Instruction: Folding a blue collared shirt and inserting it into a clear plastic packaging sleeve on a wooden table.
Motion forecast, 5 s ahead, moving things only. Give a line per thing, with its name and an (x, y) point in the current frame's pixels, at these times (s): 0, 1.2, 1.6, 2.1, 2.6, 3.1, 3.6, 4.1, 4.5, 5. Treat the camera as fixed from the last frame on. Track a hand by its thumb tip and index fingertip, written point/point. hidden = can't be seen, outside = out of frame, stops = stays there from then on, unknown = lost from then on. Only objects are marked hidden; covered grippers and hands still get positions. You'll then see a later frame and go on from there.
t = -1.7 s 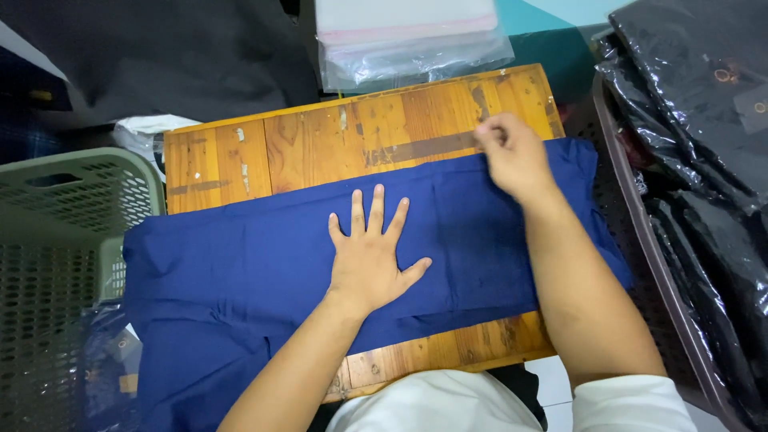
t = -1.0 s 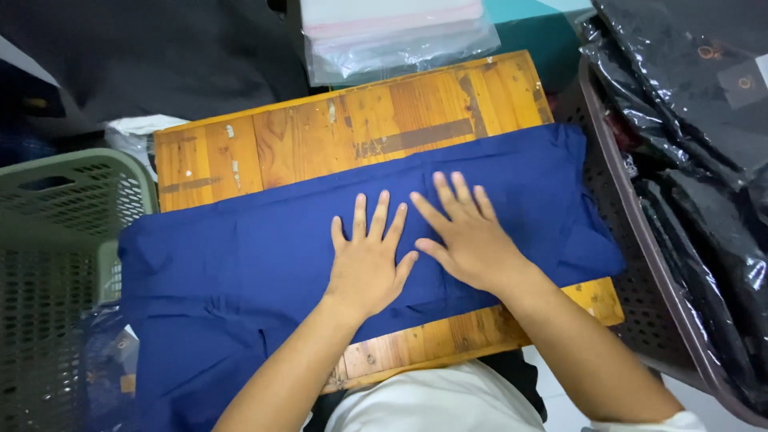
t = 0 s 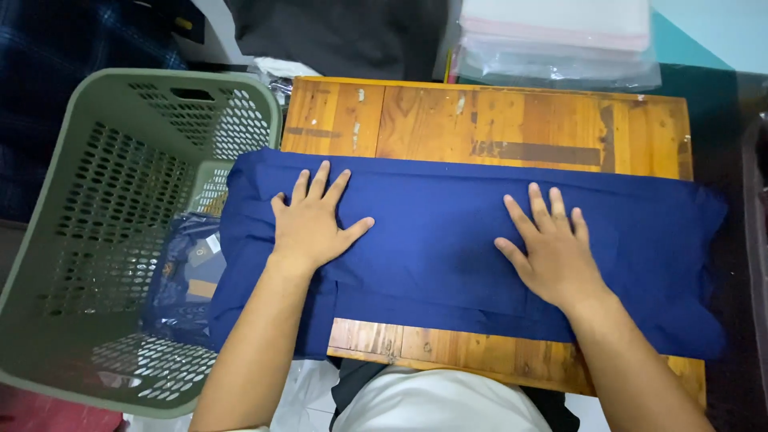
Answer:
blue collared shirt: (438, 250) (416, 247) (432, 248) (451, 237) (458, 224) (495, 217) (485, 217) (419, 224) (431, 235) (394, 233)
left hand: (370, 219)/(346, 175) (196, 312)/(185, 289) (271, 273)/(234, 232) (557, 351)/(579, 294) (622, 279)/(622, 254) (714, 218)/(657, 223) (674, 237)/(627, 195) (560, 195)/(569, 186) (474, 180)/(463, 189) (372, 176)/(355, 178)
right hand: (500, 240)/(508, 202) (510, 241)/(517, 199) (571, 262)/(592, 230) (658, 338)/(719, 334) (639, 319)/(709, 308) (649, 304)/outside (607, 303)/(582, 278) (545, 339)/(566, 276) (511, 339)/(503, 275) (480, 309)/(468, 271)

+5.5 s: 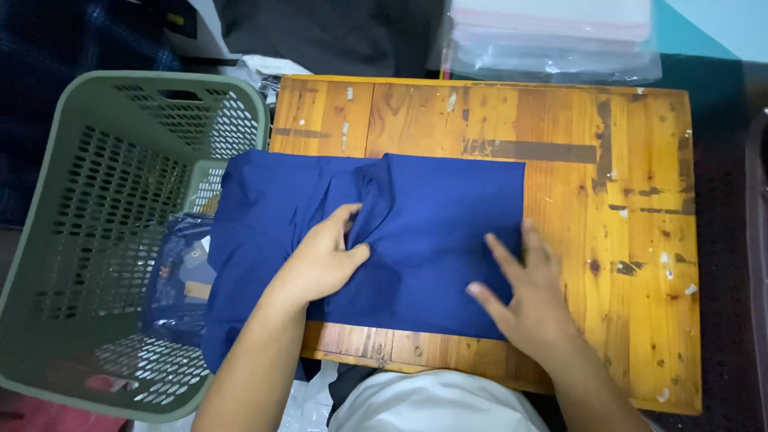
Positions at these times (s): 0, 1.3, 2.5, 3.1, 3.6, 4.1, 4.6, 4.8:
blue collared shirt: (366, 246) (427, 246) (453, 257) (454, 257) (452, 255) (452, 253) (448, 261) (447, 257)
left hand: (372, 246)/(369, 205) (389, 283)/(380, 244) (269, 154)/(262, 150) (262, 148)/(260, 143) (376, 203)/(365, 169) (337, 187)/(330, 156) (266, 263)/(265, 258) (284, 349)/(277, 374)
right hand: (472, 290)/(487, 239) (650, 244)/(642, 214) (448, 165)/(448, 154) (448, 160)/(458, 163) (451, 160)/(461, 158) (390, 217)/(405, 171) (396, 258)/(390, 212) (391, 327)/(382, 300)

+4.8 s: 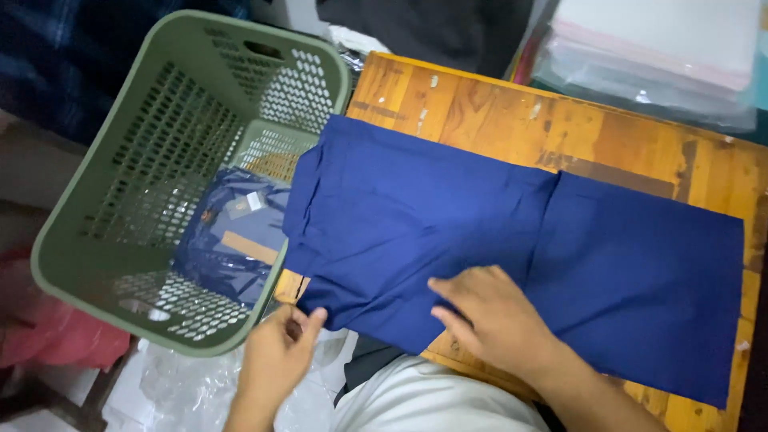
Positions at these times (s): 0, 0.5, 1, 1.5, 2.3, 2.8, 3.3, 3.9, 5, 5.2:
blue collared shirt: (504, 258) (501, 268) (499, 274) (497, 282) (493, 263) (489, 247) (485, 245) (485, 246) (488, 251) (495, 254)
left hand: (321, 313)/(309, 335) (335, 335)/(311, 306) (310, 358)/(315, 373) (310, 308)/(337, 276) (385, 172)/(358, 144) (344, 261)/(326, 235) (317, 270)/(326, 250) (321, 268)/(323, 246) (408, 264)/(409, 231) (396, 184)/(397, 140)
right hand: (436, 314)/(431, 286) (417, 345)/(405, 335) (423, 339)/(413, 326) (457, 370)/(407, 373) (471, 221)/(464, 195) (483, 271)/(493, 259) (473, 312)/(472, 298) (463, 313)/(468, 294) (492, 210)/(486, 208) (483, 143)/(483, 141)

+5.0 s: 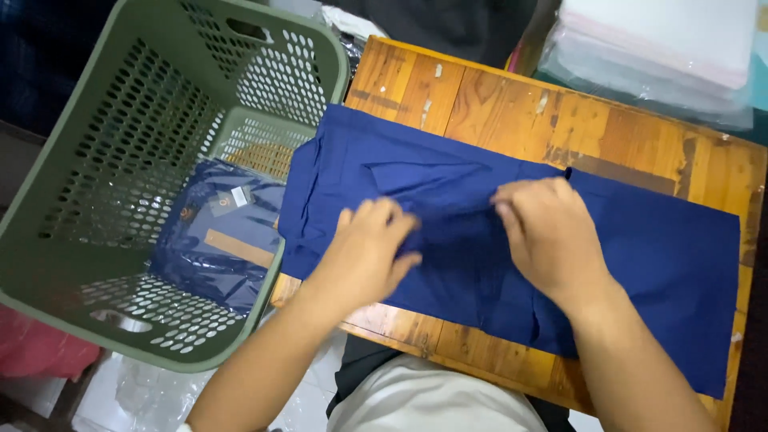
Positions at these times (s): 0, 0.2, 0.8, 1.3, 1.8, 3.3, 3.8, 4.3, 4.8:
blue collared shirt: (498, 250) (505, 253) (503, 242) (503, 241) (491, 243) (501, 240) (497, 244) (508, 252) (522, 250)
left hand: (413, 263)/(414, 229) (399, 179)/(401, 132) (394, 143)/(393, 116) (378, 131)/(391, 106) (375, 128)/(395, 118) (400, 156)/(383, 120) (561, 266)/(566, 205) (577, 183)/(567, 176) (618, 192)/(611, 193)
right hand: (502, 207)/(496, 205) (493, 137)/(493, 134) (465, 132)/(484, 87) (441, 167)/(451, 112) (424, 172)/(420, 150) (470, 208)/(467, 168) (699, 285)/(723, 262) (547, 353)/(587, 291) (562, 344)/(577, 307)

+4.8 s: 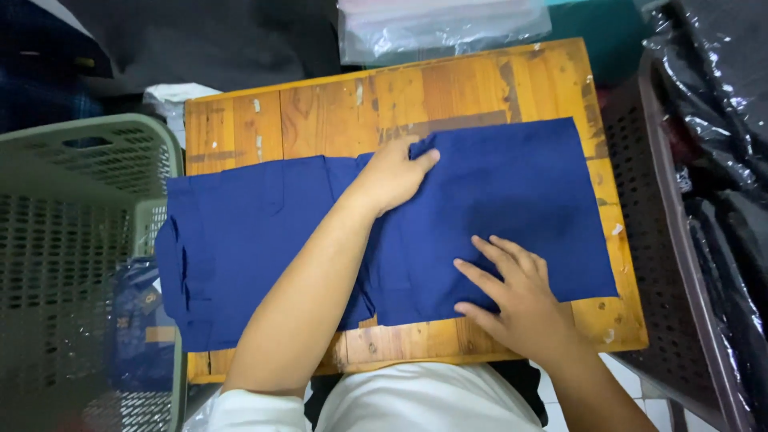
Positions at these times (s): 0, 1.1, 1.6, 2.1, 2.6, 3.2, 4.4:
blue collared shirt: (384, 238) (388, 242) (380, 235) (360, 234) (354, 238) stops
left hand: (436, 150)/(443, 150) (453, 145)/(431, 113) (373, 151)/(354, 123) (335, 168)/(328, 153) (327, 185)/(309, 156) (334, 236)/(323, 189) (379, 266)/(362, 208)
right hand: (458, 306)/(456, 266) (542, 270)/(519, 237) (457, 287)/(434, 249) (388, 296)/(379, 259) (363, 302)/(357, 274) (359, 337)/(347, 281) (510, 224)/(514, 175)

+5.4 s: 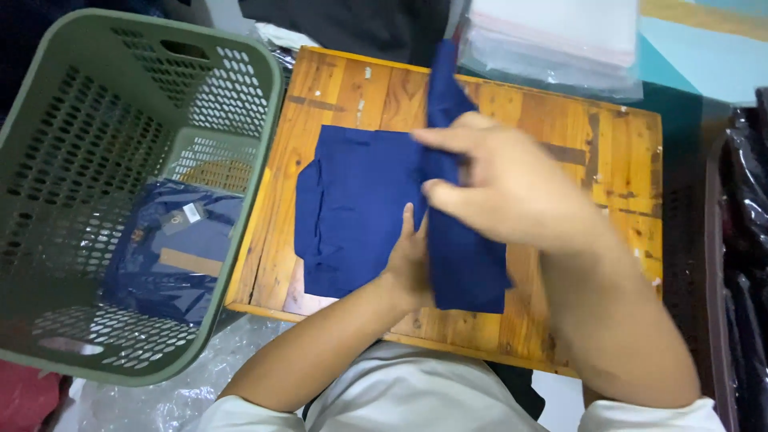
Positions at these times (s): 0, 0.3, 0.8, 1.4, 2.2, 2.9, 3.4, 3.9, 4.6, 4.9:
blue collared shirt: (402, 216) (395, 216) (387, 221) (395, 221) (393, 226) (401, 228) (407, 229) (418, 224) (418, 217) (424, 212)
left hand: (454, 254)/(470, 207) (417, 263)/(417, 231) (329, 258)/(302, 229) (327, 228)/(318, 225) (326, 210)/(322, 204) (329, 203)/(334, 196) (343, 199)/(346, 197) (349, 196)/(369, 201) (370, 215)/(363, 197) (372, 199)/(374, 177)
right hand: (431, 187)/(413, 136) (337, 198)/(331, 167) (400, 155)/(399, 126) (453, 149)/(455, 124) (425, 211)/(435, 175) (463, 204)/(493, 173) (480, 184)/(499, 162) (493, 173)/(507, 150) (453, 263)/(450, 243) (376, 354)/(365, 311)

